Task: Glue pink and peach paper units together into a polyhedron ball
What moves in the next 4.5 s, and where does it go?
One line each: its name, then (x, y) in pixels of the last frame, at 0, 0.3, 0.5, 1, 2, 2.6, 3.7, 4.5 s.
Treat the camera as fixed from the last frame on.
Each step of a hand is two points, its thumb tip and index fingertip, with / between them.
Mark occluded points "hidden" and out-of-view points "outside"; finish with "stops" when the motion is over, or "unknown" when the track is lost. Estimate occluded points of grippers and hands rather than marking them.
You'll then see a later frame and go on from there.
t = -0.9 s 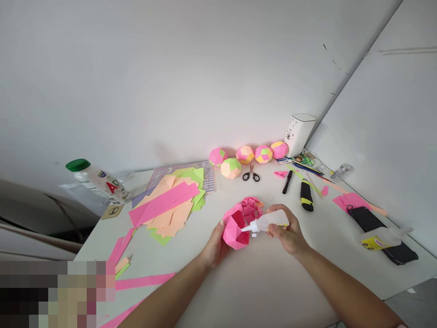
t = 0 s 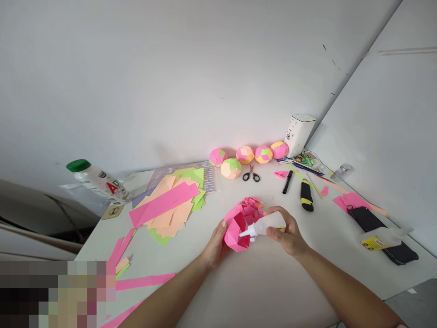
right hand: (267, 228)/(266, 218) (267, 228)/(266, 218) (267, 228)/(266, 218) (267, 226)/(267, 216) stops

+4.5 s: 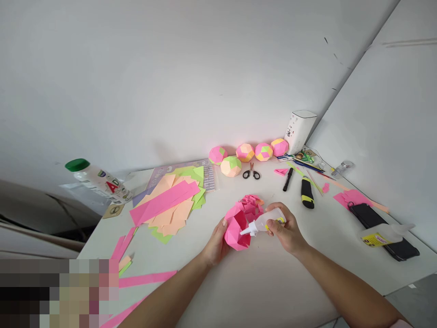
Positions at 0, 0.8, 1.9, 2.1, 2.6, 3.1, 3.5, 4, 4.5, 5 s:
unfinished pink and peach paper ball: (238, 228) (237, 228) (236, 228) (236, 228) (232, 226) (230, 228) (228, 225) (228, 225) (228, 224) (224, 222)
small clear glue bottle with white nozzle: (266, 221) (266, 221) (265, 224) (266, 222) (266, 213) (271, 200) (265, 212) (259, 218) (260, 216) (258, 220)
left hand: (227, 218)/(243, 213) (227, 218)/(242, 212) (227, 217)/(243, 214) (225, 217)/(242, 214) (217, 212)/(240, 215) (217, 213)/(238, 217) (215, 212)/(235, 215) (214, 211)/(237, 213) (214, 210)/(241, 213) (213, 211)/(233, 211)
right hand: (267, 220)/(267, 215) (267, 219)/(268, 214) (264, 224)/(264, 217) (269, 217)/(266, 213) (272, 207)/(270, 205) (270, 205)/(270, 200) (255, 217)/(256, 209) (251, 226)/(249, 217) (251, 224)/(248, 216) (249, 229)/(246, 218)

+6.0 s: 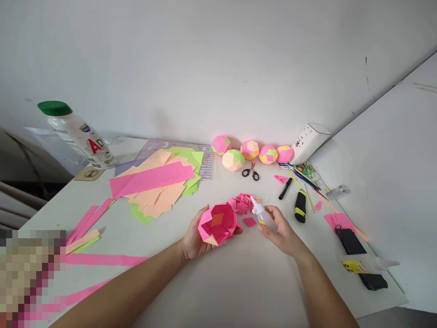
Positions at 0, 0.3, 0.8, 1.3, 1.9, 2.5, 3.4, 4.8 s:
small clear glue bottle with white nozzle: (263, 215) (268, 220) (262, 225) (264, 223) (264, 225) (264, 227) (262, 220) (263, 219)
right hand: (259, 225)/(260, 214) (265, 224)/(265, 215) (260, 224)/(263, 222) (261, 226)/(265, 219) (258, 226)/(264, 220) (257, 229)/(265, 223) (262, 216)/(266, 213) (266, 215)/(267, 212)

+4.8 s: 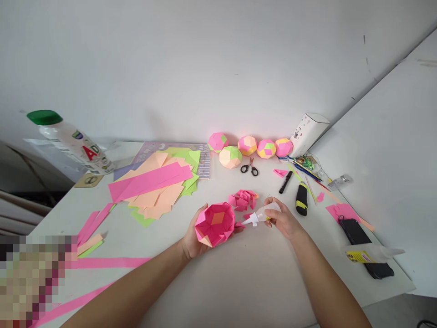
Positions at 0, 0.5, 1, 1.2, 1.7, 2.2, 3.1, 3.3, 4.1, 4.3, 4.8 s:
right hand: (265, 210)/(267, 207) (263, 211)/(266, 207) (263, 212)/(266, 208) (264, 214)/(267, 209) (264, 215)/(268, 209) (263, 214)/(267, 209) (261, 215)/(265, 210) (261, 215)/(265, 210) (265, 213)/(269, 209) (264, 212)/(269, 209) (271, 204)/(271, 204)

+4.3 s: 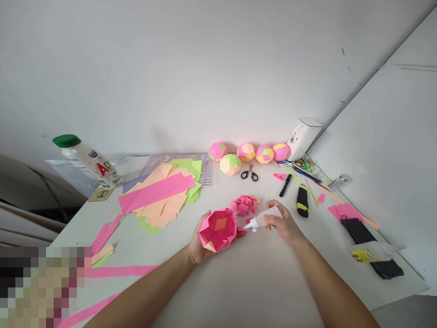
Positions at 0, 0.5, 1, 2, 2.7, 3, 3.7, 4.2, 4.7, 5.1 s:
small clear glue bottle with white nozzle: (265, 218) (267, 213) (292, 195) (266, 203) (263, 198) (279, 198) (276, 200) stops
right hand: (264, 215)/(268, 211) (269, 206)/(271, 207) (281, 199)/(283, 192) (274, 215)/(270, 209) (264, 203)/(264, 193) (271, 201)/(274, 193) (249, 234)/(246, 223) (248, 232)/(253, 231) (246, 228)/(248, 229) (253, 227)/(256, 228)

